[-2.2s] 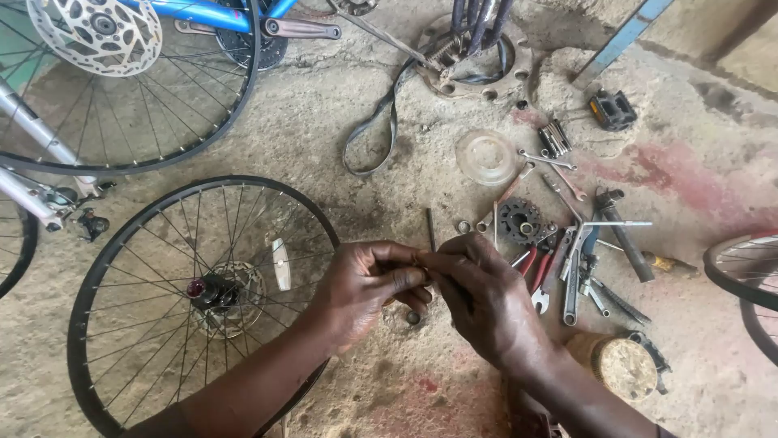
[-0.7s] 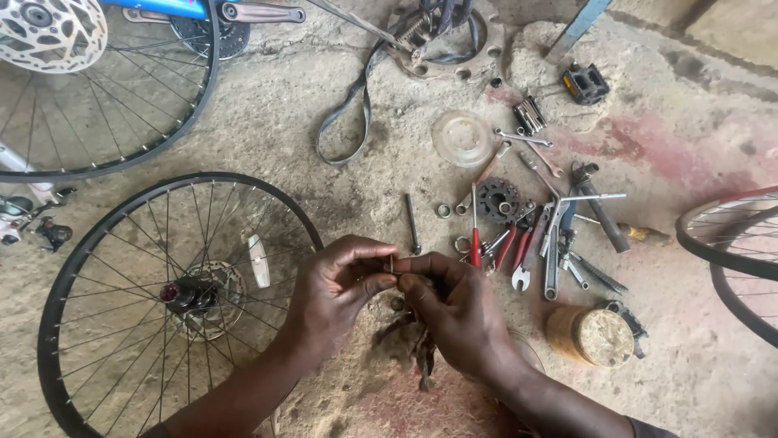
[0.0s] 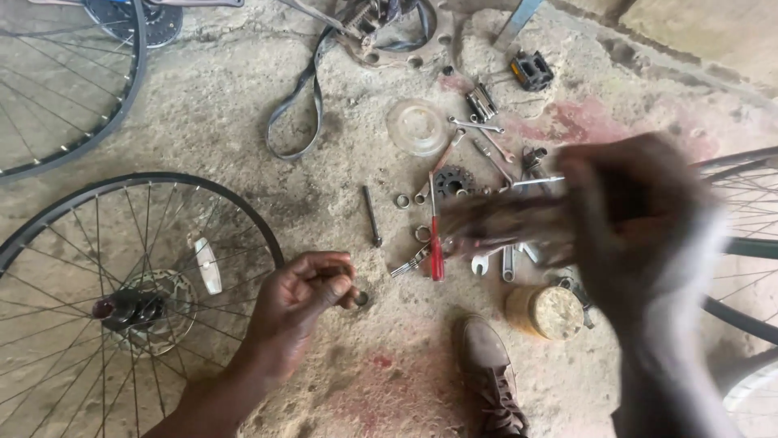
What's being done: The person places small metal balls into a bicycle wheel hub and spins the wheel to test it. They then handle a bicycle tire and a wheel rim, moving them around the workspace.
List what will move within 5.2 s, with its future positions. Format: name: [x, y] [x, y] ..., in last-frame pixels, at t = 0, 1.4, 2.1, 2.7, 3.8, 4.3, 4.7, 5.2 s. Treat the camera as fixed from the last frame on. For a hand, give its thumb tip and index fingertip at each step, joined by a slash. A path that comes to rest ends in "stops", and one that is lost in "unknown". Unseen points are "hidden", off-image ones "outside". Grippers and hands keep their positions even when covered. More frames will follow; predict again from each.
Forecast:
tan jar of red grease: [540, 311] [396, 336] [361, 348] [326, 348] [534, 304] [537, 304] [547, 300] [546, 302]
round tan jar lid: [558, 313] [437, 335] [401, 347] [405, 323] [401, 330] stops
dirty patterned rag: [517, 226] [566, 296] stops
left hand: [344, 290]/[347, 269] [374, 328]/[393, 310] [337, 307]/[373, 318] [292, 313]/[327, 319] [356, 351]/[359, 352] [344, 347]/[356, 353] [385, 331]/[394, 340] [392, 346]/[398, 361]
right hand: [569, 162]/[573, 170] [413, 338]/[423, 302] [393, 379]/[375, 342] [423, 309]/[411, 289] [523, 316]/[568, 288] [551, 334]/[561, 290] [572, 327]/[566, 299] [576, 321]/[565, 291]

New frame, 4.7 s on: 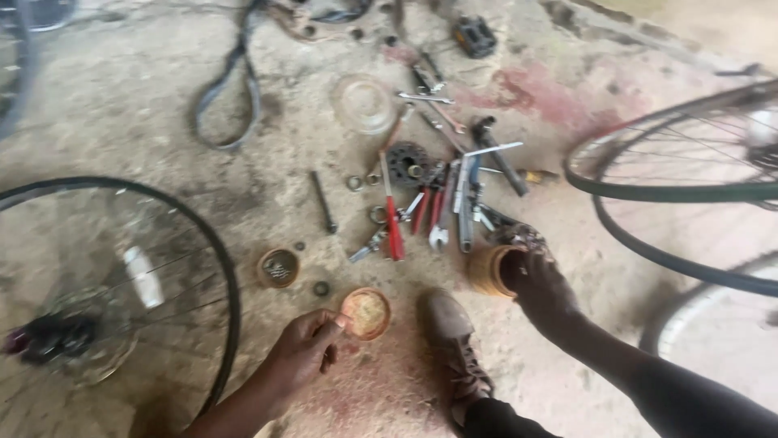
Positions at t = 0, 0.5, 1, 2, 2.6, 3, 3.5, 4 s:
black spoked bicycle wheel with disc rotor and white reflector: [63, 335] [63, 335] [63, 335] [63, 335] [63, 335] [63, 335] [17, 368] [25, 369]
tan jar of red grease: [498, 270] [496, 273] [483, 256] stops
small metal hub cone: hidden hidden hidden [295, 310] [321, 288] [350, 313] [318, 290] hidden
left hand: [339, 324]/[350, 332] [348, 338]/[357, 352] [305, 324]/[319, 318] [286, 311]/[292, 290] [205, 303]/[196, 287] [64, 368]/outside [60, 377]/outside [72, 374]/outside
right hand: [523, 293]/[516, 268] [526, 287]/[514, 260] [478, 275]/[512, 239] [306, 322]/[321, 271] [326, 291]/[327, 247] [355, 312]/[347, 278] [321, 288]/[313, 253] [304, 291]/[299, 248]

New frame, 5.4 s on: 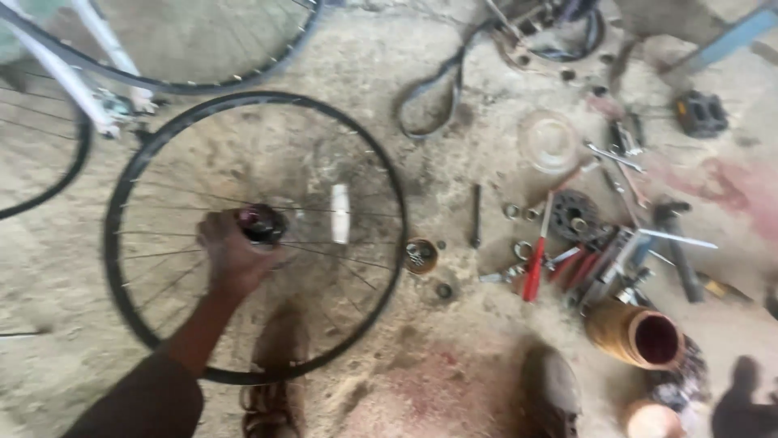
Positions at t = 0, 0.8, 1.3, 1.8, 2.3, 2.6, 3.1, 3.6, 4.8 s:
black spoked bicycle wheel with disc rotor and white reflector: [255, 236] [333, 235] [279, 194] hidden hidden hidden hidden hidden hidden
left hand: [287, 250]/[241, 214] [374, 268]/[357, 213] [356, 264]/[355, 173] [230, 295]/[219, 11] [320, 334]/[130, 112] [314, 252]/[165, 145] [141, 163]/[139, 215] [190, 219]/[188, 208] [203, 228]/[188, 218]
right hand: [726, 166]/[710, 167] [410, 319]/[428, 273] [445, 331]/[496, 256] outside/[602, 162] [461, 283]/[559, 187] unknown

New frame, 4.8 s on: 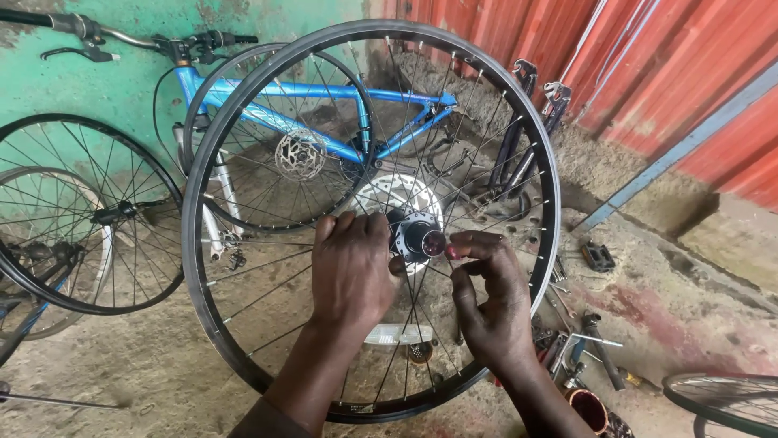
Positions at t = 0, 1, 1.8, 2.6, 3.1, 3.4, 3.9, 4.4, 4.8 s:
black spoked bicycle wheel with disc rotor and white reflector: [373, 223] [380, 202] [382, 203] [476, 246] [466, 297] [458, 304] [374, 272] [293, 239] [292, 247]
left hand: [370, 252]/[377, 243] [402, 247]/[381, 233] [402, 236]/[379, 231] [467, 296]/[445, 268] [405, 325]/[394, 298] [410, 334]/[403, 324] [387, 307]/[382, 316] [336, 273]/[327, 297] [324, 279]/[325, 290]
right hand: [460, 277]/[454, 252] [427, 283]/[430, 237] [443, 276]/[453, 237] [512, 232]/[538, 213] [508, 248]/[505, 225] [498, 254]/[484, 220] [508, 229]/[539, 194] [435, 362]/[435, 343] [417, 378]/[423, 361]

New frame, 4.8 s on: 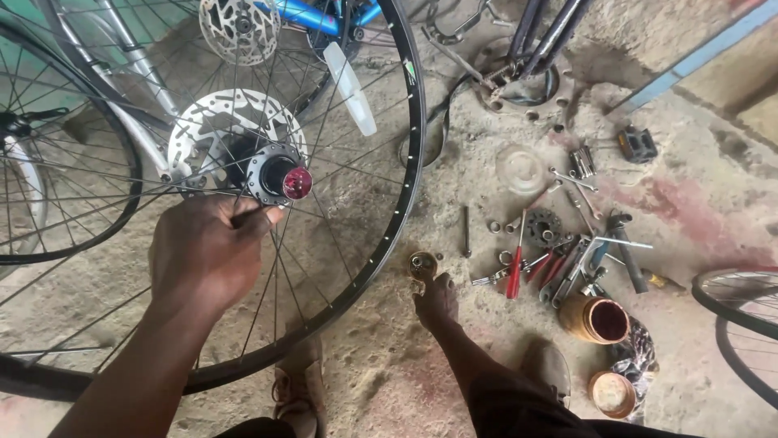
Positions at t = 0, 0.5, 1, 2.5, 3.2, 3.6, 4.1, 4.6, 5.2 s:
black spoked bicycle wheel with disc rotor and white reflector: [204, 170] [204, 178] [201, 175] [175, 176] [179, 146] [211, 179] [268, 181] [294, 182] [302, 188]
pinch of small steel bearing balls: hidden hidden hidden [422, 270] [498, 209] [492, 198] [427, 211] [413, 214] [392, 223]
left hand: [262, 213]/[270, 227] [261, 218]/[257, 260] [265, 218]/[262, 254] [279, 223]/[277, 252] [288, 210]/[293, 227] [298, 229]/[303, 241] [339, 247]/[331, 239] [351, 241]/[321, 255] [350, 252]/[340, 260]
right hand: [414, 296]/[420, 277] [411, 300]/[423, 278] [429, 284]/[424, 276] [442, 263]/[434, 267] [478, 212]/[492, 209] [531, 195]/[504, 198] [463, 226]/[437, 214] [445, 236]/[430, 211] [416, 253]/[401, 240]

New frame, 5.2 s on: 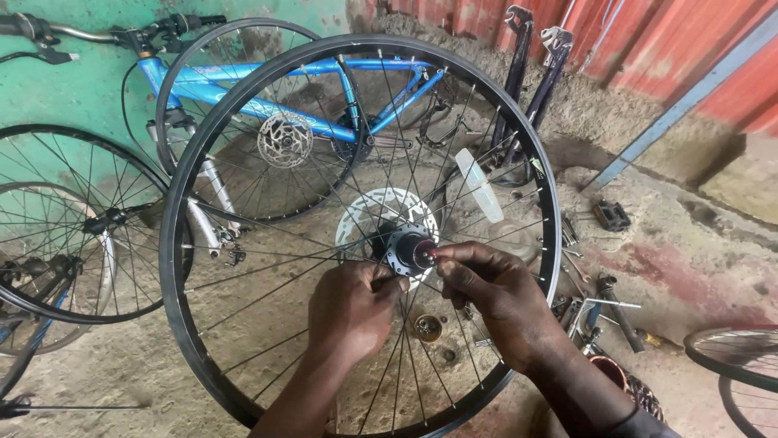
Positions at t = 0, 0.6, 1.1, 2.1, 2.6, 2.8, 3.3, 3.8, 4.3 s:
right hand: [446, 273]/[436, 266] [439, 279]/[435, 271] [438, 282]/[434, 275] [443, 285]/[436, 271] [447, 280]/[442, 274] [442, 283]/[437, 274] [440, 284]/[432, 269] [442, 288]/[434, 278] [447, 291]/[441, 283]

